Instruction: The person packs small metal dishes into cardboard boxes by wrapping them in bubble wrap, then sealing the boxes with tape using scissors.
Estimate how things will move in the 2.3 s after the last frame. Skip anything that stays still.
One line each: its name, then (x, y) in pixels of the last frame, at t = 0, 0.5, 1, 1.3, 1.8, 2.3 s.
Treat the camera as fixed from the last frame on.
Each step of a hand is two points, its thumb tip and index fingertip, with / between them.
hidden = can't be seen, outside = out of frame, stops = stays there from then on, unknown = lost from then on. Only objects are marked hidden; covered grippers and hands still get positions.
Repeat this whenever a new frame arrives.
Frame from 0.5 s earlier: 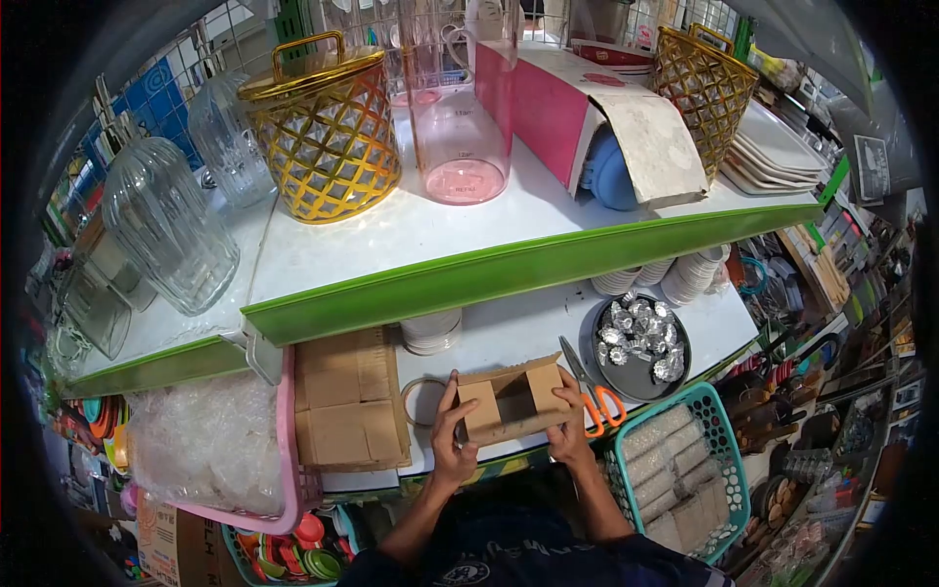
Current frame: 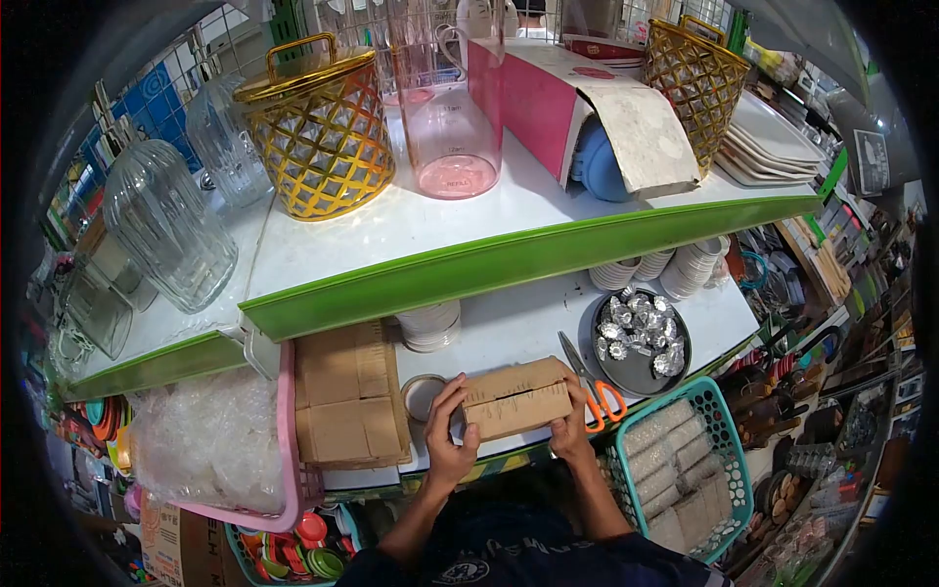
roll of clear tape: (425, 399) (425, 399) (425, 399) (425, 399) (427, 399) (450, 408)
left hand: (475, 421)/(463, 391) (476, 420)/(464, 393) (478, 420)/(464, 394) (480, 422)/(468, 400) (456, 425)/(454, 397) (456, 431)/(443, 398)
right hand: (551, 419)/(557, 378) (553, 418)/(570, 377) (551, 419)/(560, 382) (529, 423)/(555, 385) (536, 419)/(564, 372) (541, 412)/(574, 366)

